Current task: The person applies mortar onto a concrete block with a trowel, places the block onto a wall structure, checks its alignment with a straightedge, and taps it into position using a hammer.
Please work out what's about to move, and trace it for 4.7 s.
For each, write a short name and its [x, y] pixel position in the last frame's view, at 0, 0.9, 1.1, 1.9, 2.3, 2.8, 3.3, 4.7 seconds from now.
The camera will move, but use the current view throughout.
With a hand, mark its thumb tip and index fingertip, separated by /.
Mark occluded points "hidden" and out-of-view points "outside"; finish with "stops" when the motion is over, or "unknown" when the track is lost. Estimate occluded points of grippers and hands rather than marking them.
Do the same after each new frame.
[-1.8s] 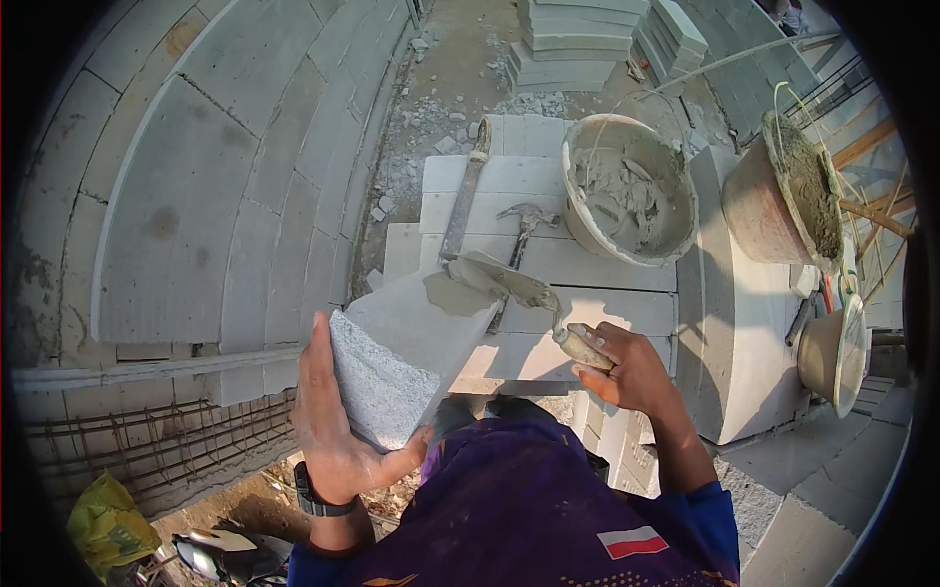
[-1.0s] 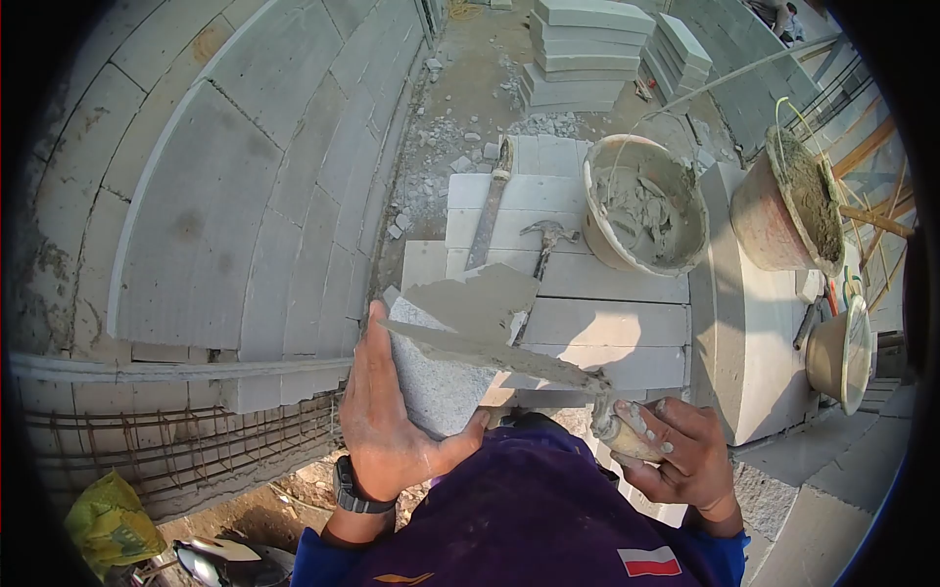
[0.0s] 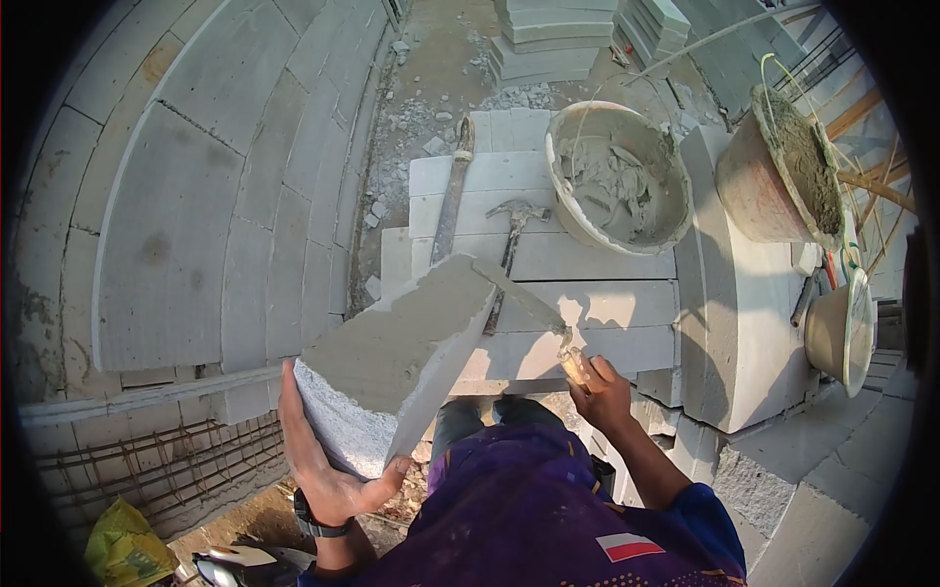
cut light-grey concrete block: [394, 362] [378, 380] [375, 379] [383, 376] [382, 375] [383, 376] [374, 379] [383, 374]
mortar trowel with wooden handle: [543, 318] [514, 305] [510, 327] [522, 275] [550, 340] [538, 264] [531, 342] [518, 345]
left hand: [403, 462]/[281, 368] [407, 462]/[292, 373] [406, 456]/[291, 370] [404, 466]/[287, 377] [410, 465]/[287, 377] [405, 466]/[287, 379] [396, 461]/[280, 369] [413, 444]/[297, 351]
right hand: [574, 386]/[578, 354] [578, 389]/[570, 341] [575, 417]/[565, 361] [555, 341]/[556, 308] [578, 417]/[584, 387] [566, 344]/[563, 322] [584, 350]/[568, 385] [593, 447]/[599, 381]

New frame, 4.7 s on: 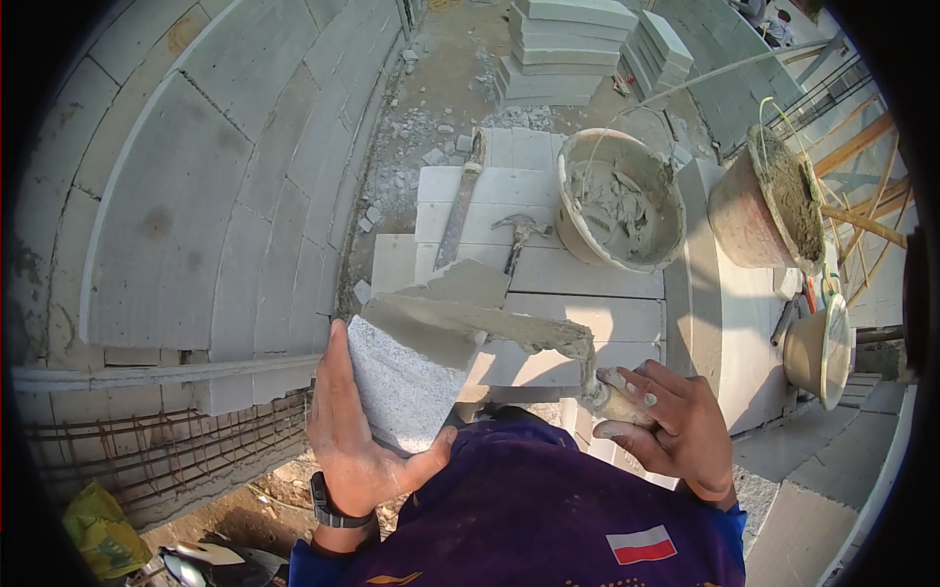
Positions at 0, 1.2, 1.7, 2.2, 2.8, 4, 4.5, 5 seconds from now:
mortar trowel with wooden handle: [543, 338] [658, 248] [638, 248] [656, 251] [565, 338] [562, 305] [556, 321] [535, 287]
left hand: [442, 428]/[337, 327] [442, 450]/[325, 357] [438, 460]/[320, 370] [441, 450]/[326, 358] [444, 446]/[325, 352] [454, 431]/[338, 335] [447, 443]/[326, 345] [453, 432]/[339, 332]
right hand: [609, 430]/[615, 370] [671, 324]/[685, 296] [677, 270]/[678, 267] [689, 310]/[684, 301] [581, 394]/[591, 370] [605, 385]/[600, 356] [583, 378]/[589, 353] [580, 345]/[585, 326]

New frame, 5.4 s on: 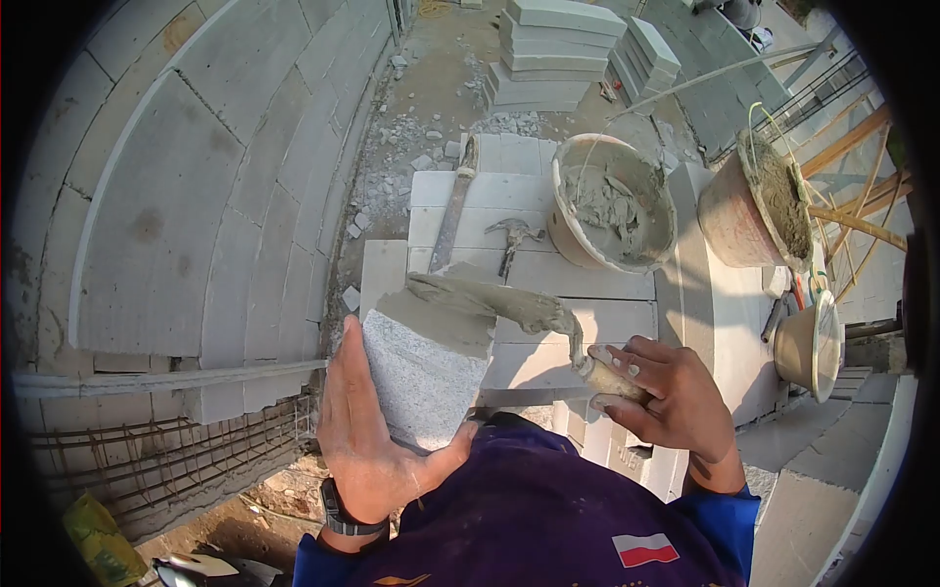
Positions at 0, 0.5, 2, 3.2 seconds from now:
cut light-grey concrete block: [430, 357] [432, 367] [366, 395] hidden
mortar trowel with wooden handle: [540, 316] [666, 255] [605, 476] hidden
left hand: [457, 424]/[350, 328] [459, 434]/[344, 338] [422, 437]/[323, 381] [34, 356]/[58, 320]
right hand: [608, 412]/[602, 358] [679, 345]/[687, 311] [440, 414]/[315, 338] unknown

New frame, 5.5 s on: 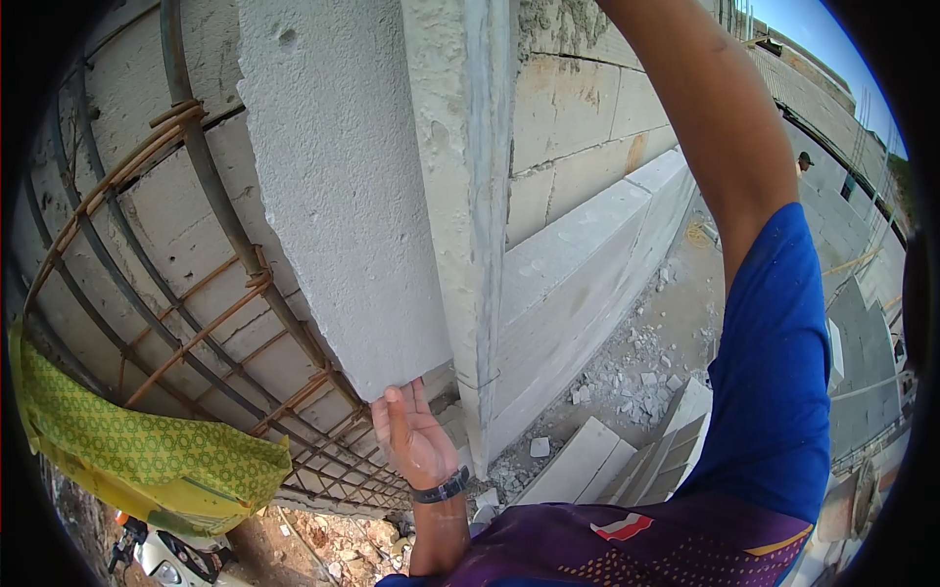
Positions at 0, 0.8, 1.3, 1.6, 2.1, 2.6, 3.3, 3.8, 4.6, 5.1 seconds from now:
cut light-grey concrete block: [352, 198] [366, 228] [371, 229] [370, 231] [374, 244] [358, 248] [337, 253] [354, 250] [378, 271] [369, 298]
left hand: [388, 394]/[387, 383] [367, 419]/[374, 394] [375, 414]/[380, 399] [376, 414]/[385, 405] [365, 417]/[375, 402] unknown
right hand: [440, 4]/outside [426, 67]/[360, 30] [439, 61]/[383, 27] [498, 61]/[407, 11] [381, 19]/[369, 28] unknown

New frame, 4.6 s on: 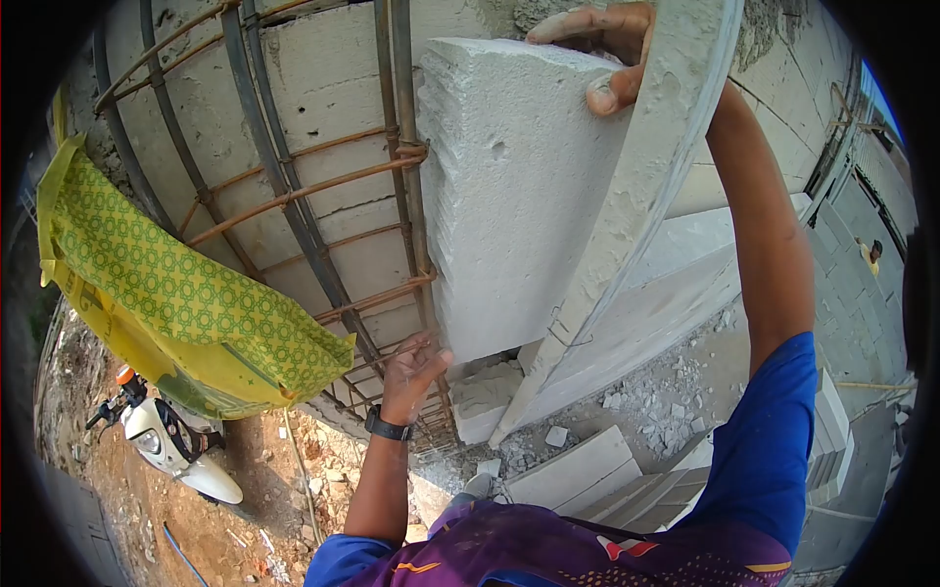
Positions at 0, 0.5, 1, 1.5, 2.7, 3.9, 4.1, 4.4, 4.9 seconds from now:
cut light-grey concrete block: [517, 198] [499, 221] [487, 243] [512, 235] [495, 305] [480, 342] stops
left hand: [447, 356]/[437, 332] [437, 346]/[441, 340] [425, 340]/[431, 327] [438, 376]/[425, 355] [435, 359]/[414, 314] [469, 401]/[455, 403] [468, 403]/[455, 405] [472, 405]/[461, 411] [479, 405]/[459, 405]
right hand: [585, 118]/[534, 40] [597, 116]/[557, 70] [592, 80]/[582, 88] [684, 197]/[606, 107] [557, 235]/[517, 206] [571, 311]/[529, 279] [583, 310]/[533, 278] [561, 290]/[534, 270] [554, 282]/[539, 270]

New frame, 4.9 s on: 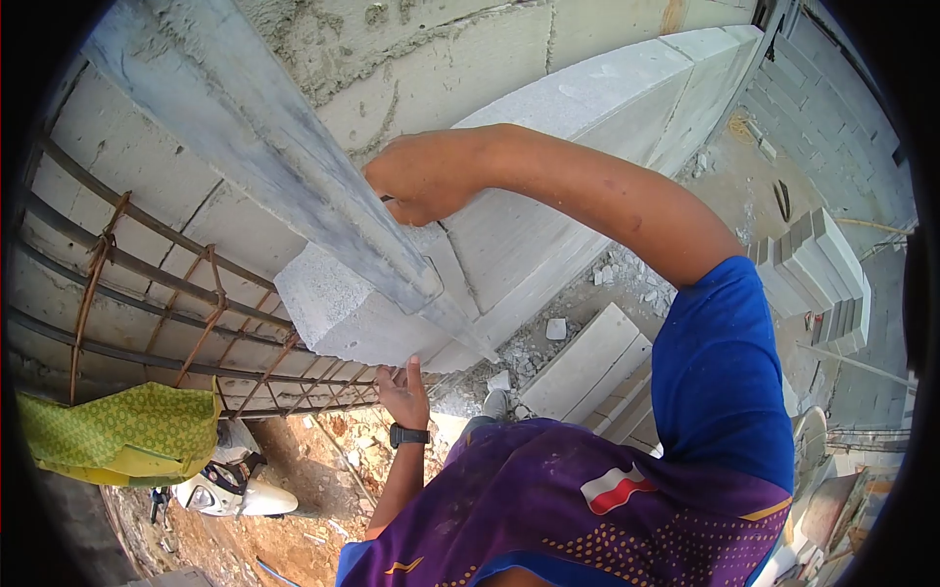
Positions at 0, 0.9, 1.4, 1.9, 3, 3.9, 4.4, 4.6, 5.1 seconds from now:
cut light-grey concrete block: [364, 316] [423, 256] [386, 316] [382, 319] [382, 313] [376, 282] [370, 295] [410, 268] [390, 287]
left hand: [413, 359]/[397, 362] [401, 361]/[415, 361] [402, 357]/[416, 357] [385, 352]/[407, 349] [397, 351]/[420, 359] [398, 350]/[421, 356] [398, 353]/[417, 351] [395, 392]/[386, 355] [401, 389]/[352, 346]
right hand: [384, 222]/[369, 211] [420, 352]/[410, 328] [317, 344]/[297, 290] [318, 336]/[288, 269] [310, 336]/[301, 267] [320, 372]/[297, 328] [320, 374]/[301, 339] [384, 394]/[410, 378] [441, 337]/[474, 311]

